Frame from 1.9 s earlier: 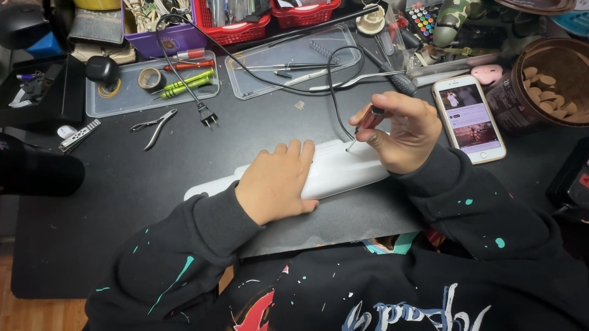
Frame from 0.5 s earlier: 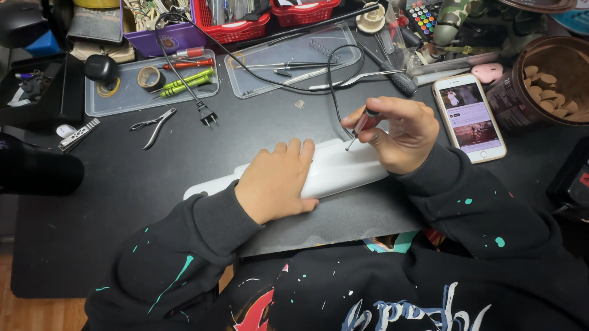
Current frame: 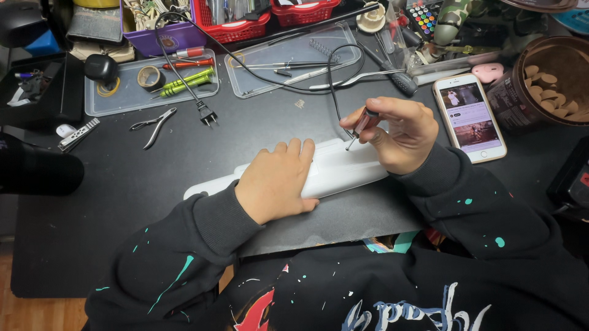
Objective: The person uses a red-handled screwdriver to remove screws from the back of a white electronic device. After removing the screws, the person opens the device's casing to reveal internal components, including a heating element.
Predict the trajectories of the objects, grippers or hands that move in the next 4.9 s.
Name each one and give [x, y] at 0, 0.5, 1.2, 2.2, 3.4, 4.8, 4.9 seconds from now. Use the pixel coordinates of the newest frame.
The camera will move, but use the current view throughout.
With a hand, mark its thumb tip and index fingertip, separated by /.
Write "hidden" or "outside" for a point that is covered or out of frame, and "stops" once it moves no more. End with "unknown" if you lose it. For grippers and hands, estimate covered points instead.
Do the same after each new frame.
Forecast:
right hand: [362, 135]/[368, 103] [372, 129]/[369, 101] [358, 138]/[373, 110] [359, 129]/[372, 96] [361, 130]/[377, 101] [375, 124]/[387, 88] [379, 122]/[387, 92]

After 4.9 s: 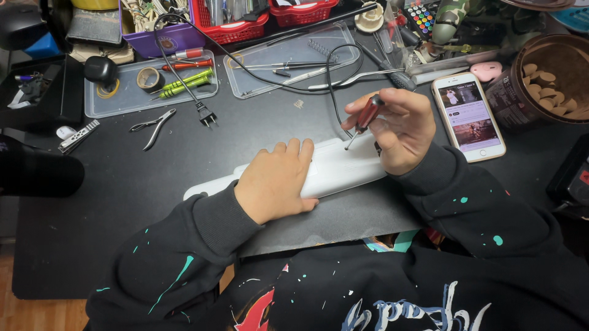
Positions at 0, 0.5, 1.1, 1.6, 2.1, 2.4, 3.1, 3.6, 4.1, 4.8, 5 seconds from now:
right hand: [377, 122]/[385, 91] [354, 128]/[376, 102] [360, 125]/[379, 88] [378, 123]/[383, 90] [358, 127]/[376, 96] [360, 126]/[377, 89] [374, 129]/[383, 102] [360, 121]/[381, 95] [368, 120]/[384, 92] [382, 121]/[385, 93] [386, 119]/[385, 93]

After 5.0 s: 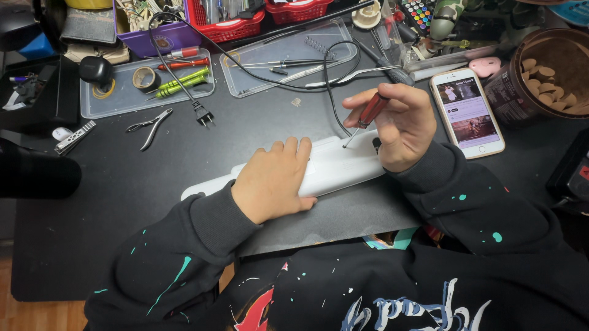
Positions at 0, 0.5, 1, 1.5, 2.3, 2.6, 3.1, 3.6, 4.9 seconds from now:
right hand: [383, 116]/[382, 90] [356, 123]/[378, 93] [364, 122]/[385, 79] [381, 121]/[388, 85] [368, 119]/[385, 80] [377, 118]/[389, 81] [365, 122]/[380, 90] [378, 119]/[390, 83] [380, 112]/[384, 78]

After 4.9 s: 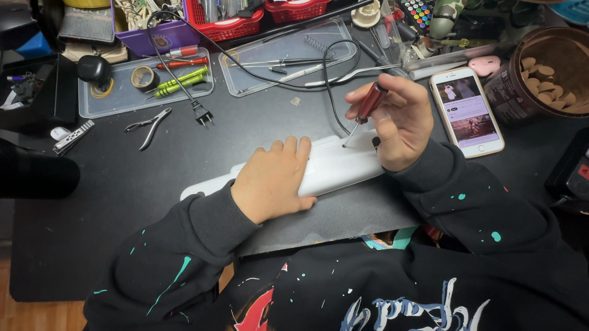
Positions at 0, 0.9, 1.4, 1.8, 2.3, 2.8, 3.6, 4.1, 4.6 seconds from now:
right hand: [379, 111]/[384, 77] [371, 115]/[383, 76] [386, 109]/[386, 77] [360, 116]/[379, 82] [370, 114]/[382, 73] [385, 111]/[384, 74] [376, 111]/[385, 73] [384, 107]/[394, 69] [377, 116]/[383, 84]

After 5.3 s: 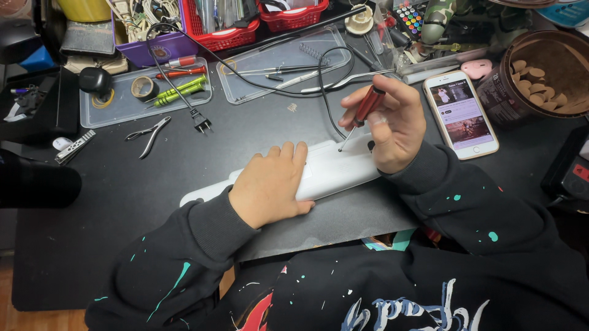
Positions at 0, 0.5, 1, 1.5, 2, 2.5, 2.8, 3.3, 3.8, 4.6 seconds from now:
red-handled screwdriver: [364, 110] [360, 117] [363, 110] [365, 108] [364, 107] [366, 106] [368, 102] [368, 105] [365, 106] [373, 81]
right hand: [374, 115]/[378, 77] [353, 122]/[369, 91] [362, 117]/[375, 80] [365, 116]/[379, 81] [359, 114]/[377, 81] [348, 118]/[377, 75] [349, 115]/[377, 68] [347, 115]/[375, 73] [354, 108]/[370, 84] [367, 75]/[381, 50]

